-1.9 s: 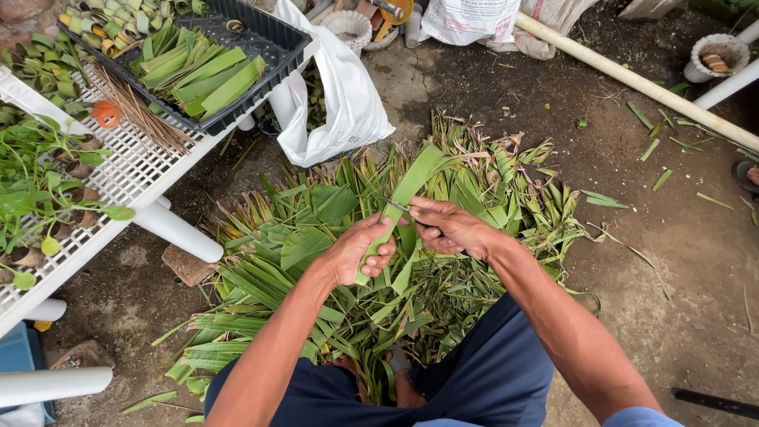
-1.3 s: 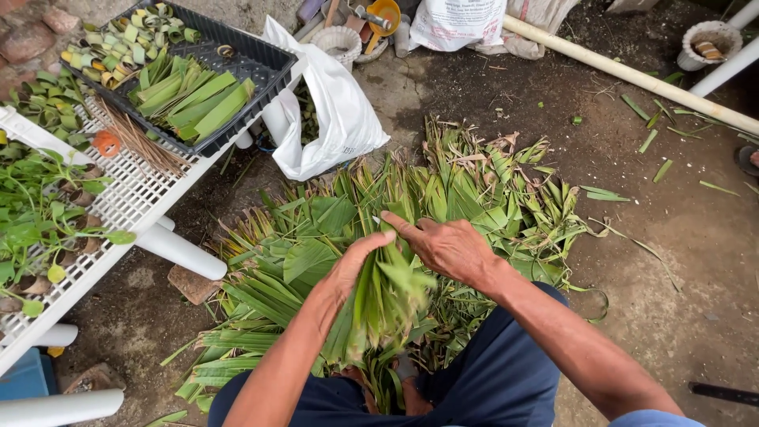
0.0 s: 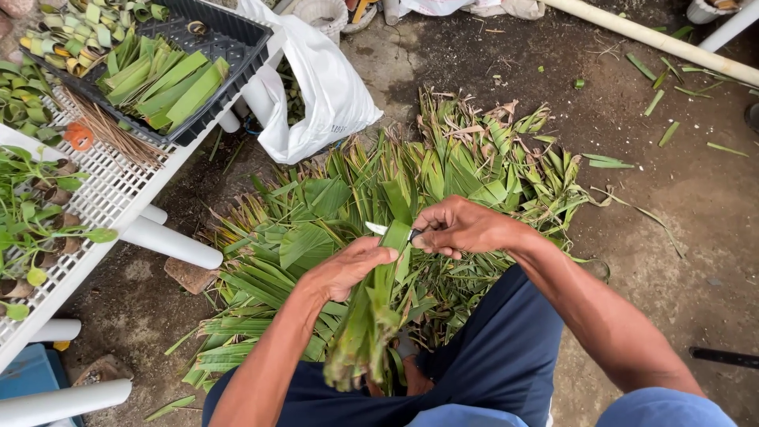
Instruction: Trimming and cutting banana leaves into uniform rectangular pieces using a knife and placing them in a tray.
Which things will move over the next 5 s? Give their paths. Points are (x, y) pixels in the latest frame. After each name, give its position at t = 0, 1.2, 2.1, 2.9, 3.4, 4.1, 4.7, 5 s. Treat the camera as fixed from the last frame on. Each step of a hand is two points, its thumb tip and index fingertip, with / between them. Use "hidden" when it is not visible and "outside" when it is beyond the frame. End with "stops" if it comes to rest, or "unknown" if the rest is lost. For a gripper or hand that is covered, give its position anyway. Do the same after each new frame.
small knife with dark handle: (401, 234) (402, 256) (393, 231) (457, 221) (439, 231) (395, 254) (381, 274) (395, 260)
bundle of banana leaf strips with ragged ends: (368, 314) (349, 327) (394, 275) hidden hidden (387, 270) (364, 284) (363, 267)
stack of rectangular banana leaf pieces: hidden hidden (363, 208) (219, 151) (173, 83) (176, 93) stops
left hand: (398, 260)/(384, 246) (395, 297)/(383, 274) (364, 215)/(360, 204) (206, 131)/(224, 121) (199, 64)/(180, 68) (356, 234)/(337, 230) (355, 247)/(363, 238) (352, 243)/(365, 242)
right hand: (426, 245)/(419, 248) (433, 253)/(422, 255) (358, 251)/(378, 264) (442, 234)/(444, 251) unknown

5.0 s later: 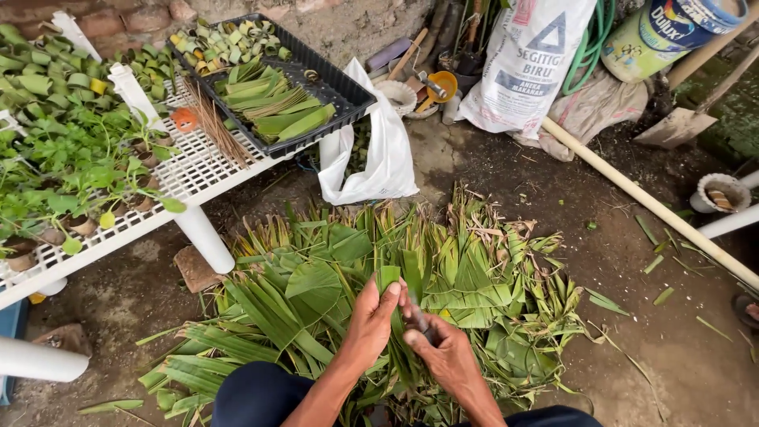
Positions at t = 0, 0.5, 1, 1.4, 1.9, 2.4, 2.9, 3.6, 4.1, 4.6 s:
small knife with dark handle: (419, 319) (456, 315) (428, 329) (458, 326) (475, 319) (440, 346) (424, 350) (402, 354) (436, 341) (450, 340)
bundle of banana leaf strips with ragged ends: (393, 314) (407, 311) (404, 321) (420, 326) (438, 320) (390, 298) (376, 280) (370, 307) (385, 294) (386, 302)
left hand: (398, 288)/(406, 291) (413, 305)/(414, 293) (415, 313)/(419, 310) (414, 310)/(422, 313) (435, 330)/(435, 296) (378, 286)/(408, 285) (388, 289)/(395, 301) (362, 287)/(377, 300) (395, 296)/(399, 295) (397, 300)/(401, 305)
right hand: (411, 336)/(411, 325) (466, 335)/(446, 336) (438, 346)/(428, 336) (468, 334)/(442, 337) (449, 320)/(444, 335) (426, 335)/(415, 352) (410, 347)/(403, 338) (397, 355)/(403, 341) (406, 344)/(411, 349) (420, 340)/(419, 345)

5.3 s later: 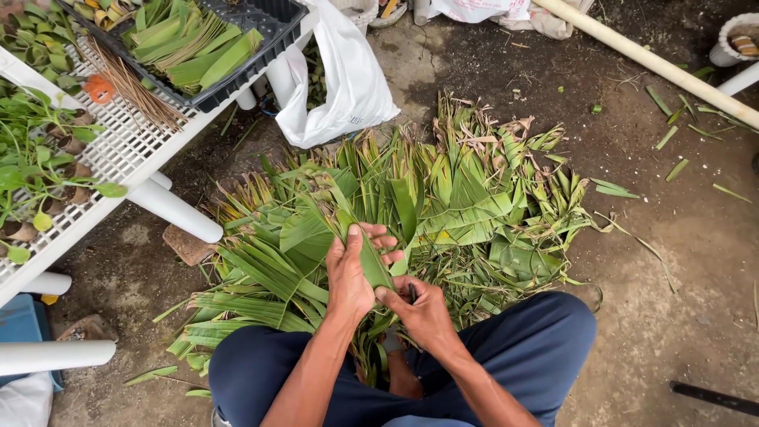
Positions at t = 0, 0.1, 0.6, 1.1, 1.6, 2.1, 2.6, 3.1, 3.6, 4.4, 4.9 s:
small knife with dark handle: (410, 292) (410, 295) (425, 237) (422, 235) (454, 300) (453, 298) (434, 274) (438, 255) (444, 257) (434, 253) (433, 253)
bundle of banana leaf strips with ragged ends: (356, 240) (359, 242) (392, 227) (398, 242) (401, 270) (375, 218) (387, 238) (404, 256) (412, 258) (402, 260) (399, 259)
left hand: (357, 228)/(375, 233) (359, 230)/(372, 235) (401, 266)/(408, 264) (401, 254)/(408, 264) (409, 264)/(414, 284) (367, 188)/(394, 214) (382, 220)/(403, 249) (410, 231)/(421, 256) (419, 235)/(423, 252) (413, 243)/(416, 249) (412, 243)/(407, 247)
right hand: (380, 292)/(387, 298) (381, 295)/(394, 307) (385, 251)/(432, 205) (391, 242)/(430, 201) (455, 303)/(424, 267) (453, 293)/(426, 268) (440, 271)/(412, 242) (445, 254)/(424, 237) (449, 253)/(443, 246) (439, 251)/(433, 241) (438, 252)/(423, 238)

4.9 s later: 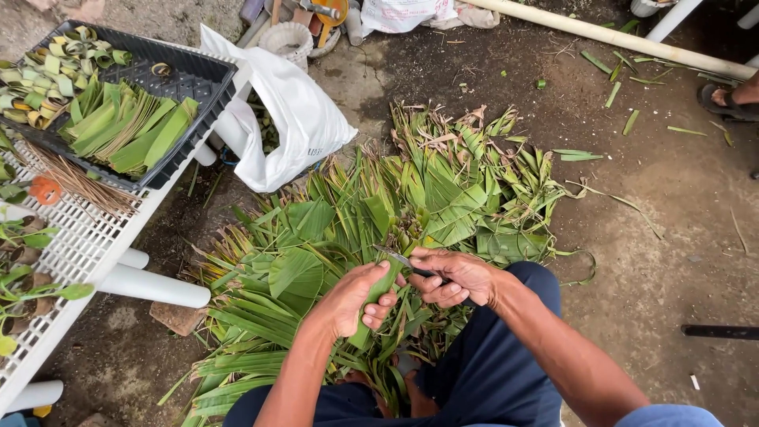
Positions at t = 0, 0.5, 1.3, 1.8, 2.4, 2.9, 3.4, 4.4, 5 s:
small knife with dark handle: (414, 267) (413, 269) (410, 271) (408, 273) (479, 305) (559, 254) (455, 296) (473, 282) (432, 299)
bundle of banana leaf strips with ragged ends: (382, 282) (378, 286) (372, 294) (383, 297) (447, 328) (424, 341) (406, 306) (395, 323) (409, 311)
left hand: (389, 264)/(389, 267) (387, 264)/(389, 266) (354, 238)/(398, 277) (403, 285)/(404, 291) (465, 329)/(453, 340) (438, 347)/(413, 308) (423, 295)/(432, 304) (414, 317)/(422, 311) (414, 323)/(420, 322)
right hand: (418, 265)/(401, 255) (414, 267)/(396, 257) (403, 271)/(378, 247) (417, 287)/(395, 238) (504, 316)/(484, 245) (570, 274)/(569, 224) (464, 307)/(444, 258) (467, 294)/(492, 252) (423, 305)/(415, 290)

